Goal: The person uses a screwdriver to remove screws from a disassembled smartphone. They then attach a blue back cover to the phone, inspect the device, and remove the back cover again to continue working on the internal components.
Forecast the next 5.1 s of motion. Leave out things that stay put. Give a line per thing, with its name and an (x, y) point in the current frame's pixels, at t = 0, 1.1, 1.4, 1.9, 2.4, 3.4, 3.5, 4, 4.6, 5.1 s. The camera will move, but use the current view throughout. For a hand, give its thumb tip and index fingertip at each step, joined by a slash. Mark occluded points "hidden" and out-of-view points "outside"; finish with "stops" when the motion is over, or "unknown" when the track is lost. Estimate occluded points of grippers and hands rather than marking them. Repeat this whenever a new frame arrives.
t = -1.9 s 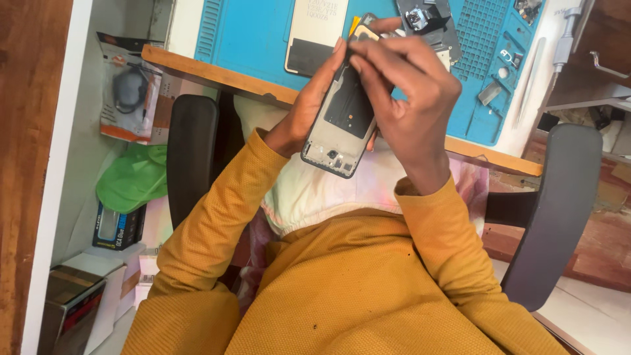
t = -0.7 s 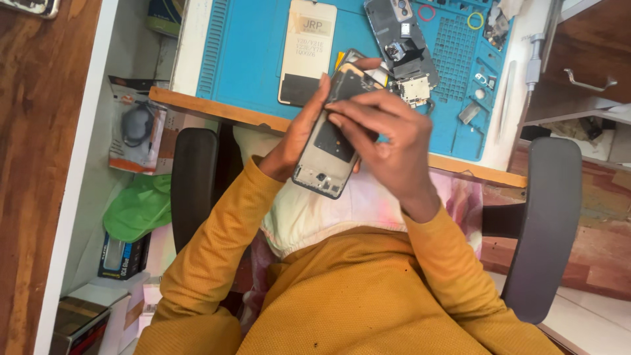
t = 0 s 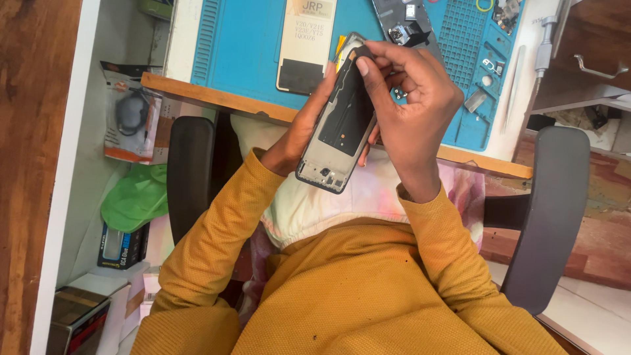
disassembled smartphone chassis: (340, 114) (342, 117) (344, 114) (345, 103) (348, 107) (340, 98) (342, 100) (347, 104) (347, 103) (346, 110)
small black scraper blade: (363, 52) (337, 90) (316, 125) (317, 129) (326, 98) (305, 149) (306, 163) (322, 113) (315, 142) (354, 38)
left hand: (324, 62)/(382, 101) (326, 72)/(375, 67) (327, 55)/(372, 49) (324, 49)/(366, 40) (322, 53)/(362, 42) (312, 48)/(358, 28) (312, 48)/(360, 28) (320, 54)/(361, 46) (317, 47)/(366, 34) (322, 55)/(376, 89)
right hand: (363, 62)/(371, 41) (338, 102)/(341, 93) (323, 129)/(323, 119) (321, 138)/(323, 125) (329, 108)/(331, 98) (311, 155)/(312, 142) (314, 165)/(313, 152) (329, 120)/(329, 103) (326, 136)/(323, 126) (357, 44)/(361, 27)

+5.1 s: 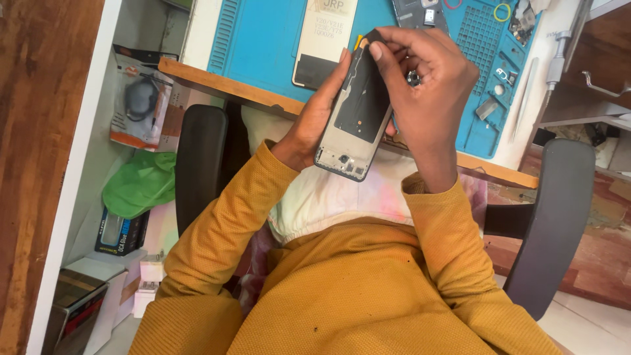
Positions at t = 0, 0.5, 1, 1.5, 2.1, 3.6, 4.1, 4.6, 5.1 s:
disassembled smartphone chassis: (359, 108) (360, 109) (353, 103) (352, 102) (346, 101) (351, 103) (352, 104) (353, 106) (361, 109)
small black scraper blade: (374, 37) (371, 41) (329, 106) (327, 110) (323, 97) (319, 162) (317, 162) hidden hidden
left hand: (340, 53)/(390, 90) (344, 54)/(387, 80) (337, 42)/(380, 32) (333, 47)/(373, 41) (322, 46)/(362, 36) (332, 45)/(373, 40) (331, 49)/(374, 41) (337, 46)/(380, 44) (344, 51)/(394, 40)
right hand: (376, 44)/(381, 27) (371, 49)/(375, 34) (341, 106)/(339, 92) (340, 111)/(338, 97) (329, 111)/(328, 97) (338, 159)/(325, 152) (332, 163)/(323, 155) (370, 135)/(369, 108) outside/(624, 136)

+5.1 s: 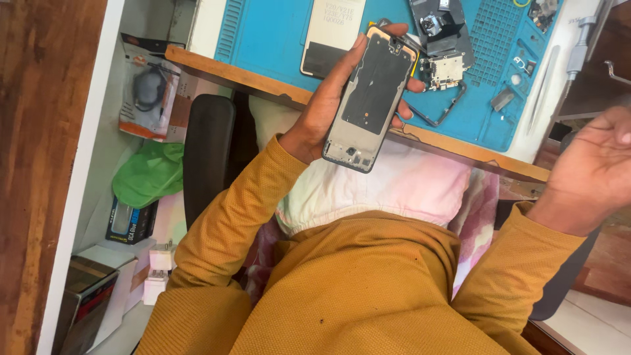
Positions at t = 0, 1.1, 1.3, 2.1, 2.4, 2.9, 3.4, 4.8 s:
disassembled smartphone chassis: (370, 100) (369, 130) (385, 130) (368, 127) (363, 123) (376, 129) (371, 145) (552, 100)
green circuit board: hidden hidden hidden (418, 112) (411, 106) (407, 93) (384, 100) hidden
left hand: (354, 38)/(405, 28) (392, 92)/(433, 87) (402, 161)/(424, 111) (409, 154)/(404, 112) (400, 149)/(401, 111) (390, 131)/(398, 64) (383, 129)/(410, 69) (224, 28)/(247, 29)
right hand: outside (468, 103)/(450, 110) (456, 121)/(457, 115) (446, 110)/(470, 119) (429, 114)/(467, 121) (450, 115)/(472, 112) (422, 122)/(466, 114) (630, 110)/(618, 88)

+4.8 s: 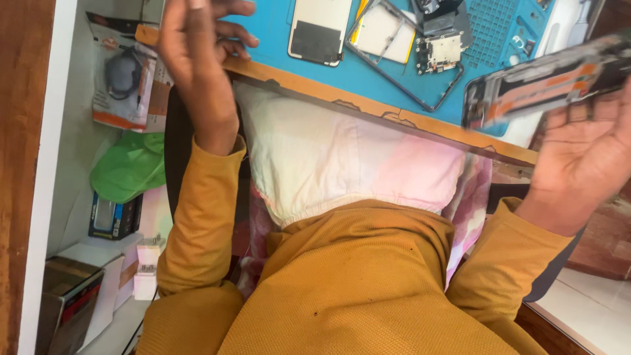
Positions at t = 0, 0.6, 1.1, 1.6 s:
disassembled smartphone chassis: (550, 83) (575, 118) (563, 129) (483, 126)
left hand: (201, 7)/(227, 8) (313, 78)/(308, 42) (334, 116)/(324, 86) (343, 56)/(338, 82)
right hand: (630, 93)/(618, 69) (620, 87)/(606, 81) (608, 102)/(600, 116) (540, 83)/(560, 87)

